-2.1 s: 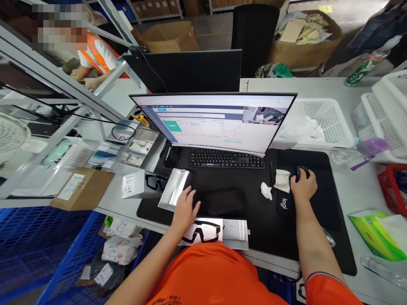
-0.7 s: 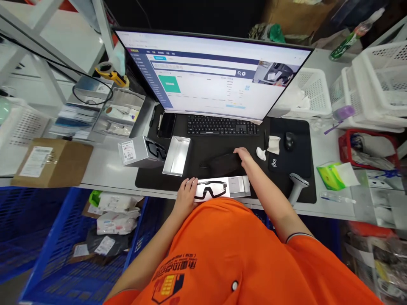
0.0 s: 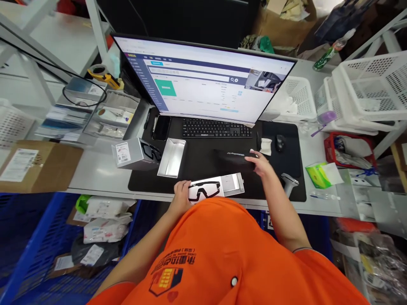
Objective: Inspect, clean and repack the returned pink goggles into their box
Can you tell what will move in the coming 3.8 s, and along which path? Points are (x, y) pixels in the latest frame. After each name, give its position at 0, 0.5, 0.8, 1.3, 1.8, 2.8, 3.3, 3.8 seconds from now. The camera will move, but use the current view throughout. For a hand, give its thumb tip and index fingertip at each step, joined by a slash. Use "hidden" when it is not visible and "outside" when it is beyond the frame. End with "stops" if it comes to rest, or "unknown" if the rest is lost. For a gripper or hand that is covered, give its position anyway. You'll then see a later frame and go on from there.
black zippered goggles case: (233, 160) (263, 189) (250, 182) (231, 180) (235, 181) (233, 180) (216, 184) (215, 185)
silver box with goggles picture: (209, 189) (205, 189) (206, 188) (206, 187) (204, 188) (190, 193) stops
left hand: (198, 198)/(191, 181) (198, 199)/(190, 182) (198, 198)/(191, 182) (198, 198)/(191, 181) (197, 196)/(191, 180) (180, 205)/(175, 186) stops
right hand: (244, 158)/(249, 151) (279, 192)/(281, 172) (258, 185)/(261, 167) (234, 186)/(232, 167) (244, 182)/(251, 165) (239, 181)/(244, 166) (222, 187)/(227, 171) (223, 186)/(228, 176)

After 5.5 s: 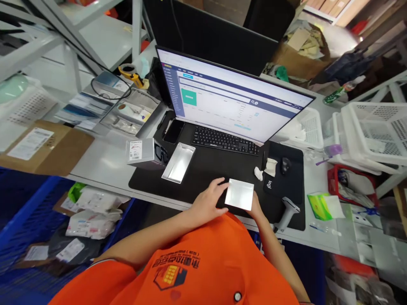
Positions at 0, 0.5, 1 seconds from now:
left hand: (224, 209)/(229, 184) (223, 213)/(224, 199) (209, 224)/(209, 213)

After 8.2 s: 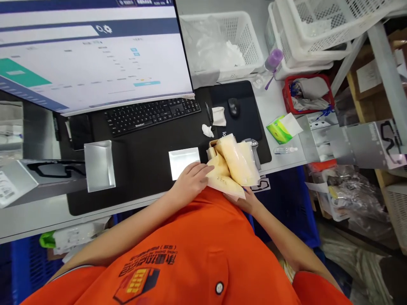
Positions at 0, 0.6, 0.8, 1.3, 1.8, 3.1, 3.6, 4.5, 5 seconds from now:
left hand: (207, 178)/(207, 183) (204, 181)/(205, 185) (203, 181)/(203, 185) (205, 182)/(203, 186) (205, 183)/(203, 188) (228, 167)/(227, 169) (230, 190)/(232, 183) (209, 181)/(210, 183) (210, 182)/(208, 185)
right hand: (231, 193)/(226, 191) (235, 174)/(241, 160) (233, 175)/(233, 167) (222, 186)/(216, 184) (236, 172)/(246, 158) (242, 180)/(241, 174) (244, 177)/(249, 171) (211, 184)/(209, 184) (215, 186)/(212, 187)

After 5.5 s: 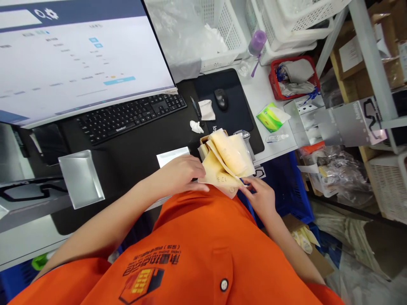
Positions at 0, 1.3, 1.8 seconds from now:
left hand: (212, 188)/(204, 181) (208, 156)/(208, 156) (213, 151)/(215, 155)

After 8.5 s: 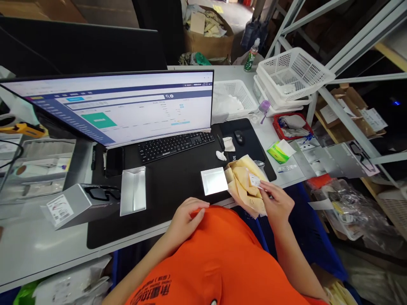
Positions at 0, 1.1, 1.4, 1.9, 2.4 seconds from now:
small white printed label: (254, 180) (202, 209) (199, 206) (198, 212) (203, 200)
left hand: (204, 208)/(210, 207) (196, 203)/(197, 201) (198, 205)/(200, 205) (199, 205)/(196, 214) (201, 205)/(202, 212)
right hand: (260, 188)/(257, 187) (210, 205)/(203, 203) (203, 206)/(197, 204) (202, 209)/(197, 209) (205, 208)/(198, 208)

